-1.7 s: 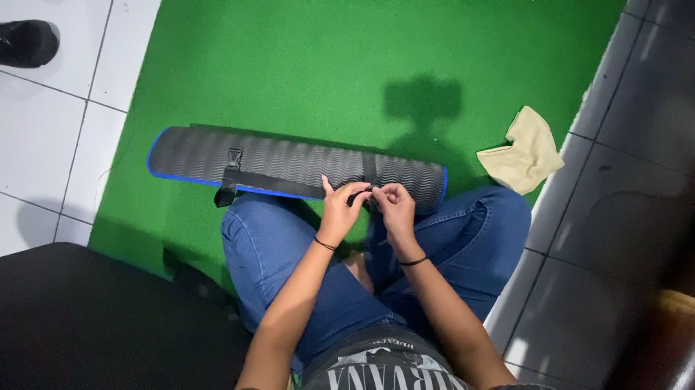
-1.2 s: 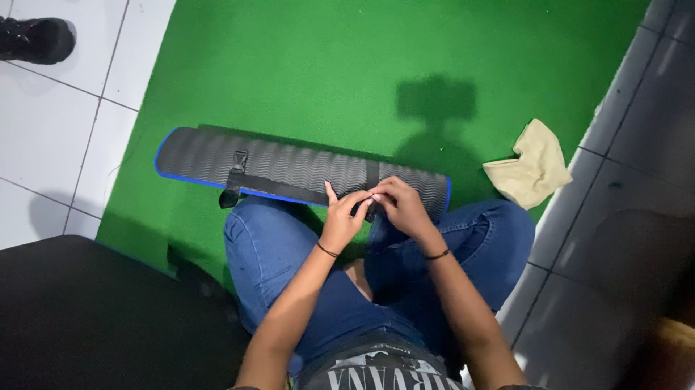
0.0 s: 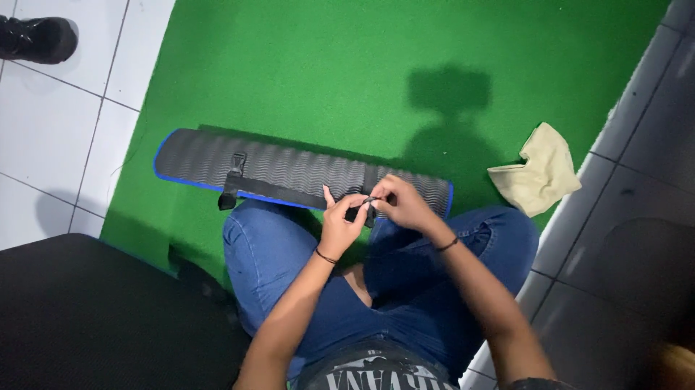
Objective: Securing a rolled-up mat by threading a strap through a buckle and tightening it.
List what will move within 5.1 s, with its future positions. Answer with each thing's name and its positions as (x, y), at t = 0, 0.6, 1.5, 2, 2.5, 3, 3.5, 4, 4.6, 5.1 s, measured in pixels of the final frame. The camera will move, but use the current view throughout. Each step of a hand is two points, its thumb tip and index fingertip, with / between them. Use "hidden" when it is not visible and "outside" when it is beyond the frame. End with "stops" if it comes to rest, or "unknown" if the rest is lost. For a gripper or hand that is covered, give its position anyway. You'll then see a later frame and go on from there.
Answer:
right hand: (370, 206)/(375, 201) (373, 206)/(377, 202) (375, 198)/(375, 201) (378, 202)/(375, 202) (375, 200)/(375, 203) (374, 194)/(373, 194) (377, 194)/(361, 184) (368, 178)/(368, 168) (366, 206)/(378, 200) (372, 199)/(376, 199)

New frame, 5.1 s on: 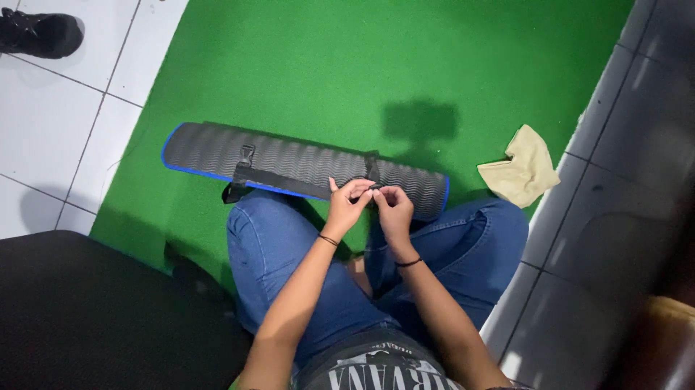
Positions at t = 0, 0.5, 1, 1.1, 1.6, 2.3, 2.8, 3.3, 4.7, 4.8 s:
right hand: (376, 191)/(379, 191) (373, 192)/(380, 186) (373, 193)/(378, 189) (373, 193)/(378, 189) (374, 193)/(378, 190) (374, 192)/(379, 189) (373, 196)/(377, 191) (377, 200)/(378, 193) (388, 190)/(391, 153) (392, 207)/(391, 161)

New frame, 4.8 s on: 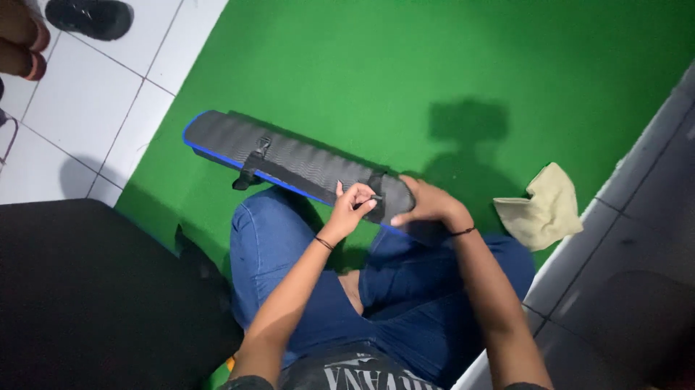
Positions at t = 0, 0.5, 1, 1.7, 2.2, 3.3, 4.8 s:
rolled black mat with blue trim: (313, 173) (305, 172) (297, 365) outside outside (236, 304) (233, 299)
black buckle strap: (376, 197) (366, 197) (308, 319) (217, 375) (218, 348) (291, 237) (285, 223)
left hand: (374, 203)/(373, 195) (366, 204)/(367, 195) (311, 315)/(330, 299) (238, 355)/(255, 334) (246, 335)/(278, 305) (284, 248)/(288, 227) (284, 228)/(291, 208)
right hand: (389, 225)/(398, 178) (378, 227)/(396, 181) outside/(307, 382) (214, 384)/(193, 382) (221, 367)/(221, 349) (312, 241)/(308, 232) (295, 236)/(303, 229)

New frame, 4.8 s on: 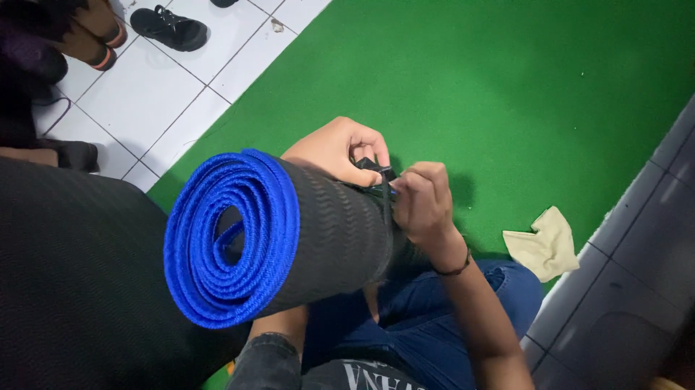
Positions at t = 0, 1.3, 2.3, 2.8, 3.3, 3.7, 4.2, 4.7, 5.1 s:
rolled black mat with blue trim: (326, 238) (325, 243) (315, 331) (304, 342) (303, 340) (299, 341) (304, 337) (310, 336) (312, 335)
black buckle strap: (382, 179) (382, 184) (318, 262) (309, 268) (311, 264) (305, 266) (315, 260) (322, 262) (324, 262)
left hand: (376, 185)/(382, 172) (376, 192)/(385, 175) (321, 274)/(320, 256) (316, 277)/(314, 262) (321, 273)/(320, 256) stops
right hand: (398, 183)/(400, 182) (389, 193)/(386, 183) (331, 265)/(326, 266) (321, 261)/(318, 270) (334, 292)/(323, 280) (328, 292)/(308, 275) (325, 264)/(329, 264) (334, 262)/(335, 255) (334, 261)/(331, 255)

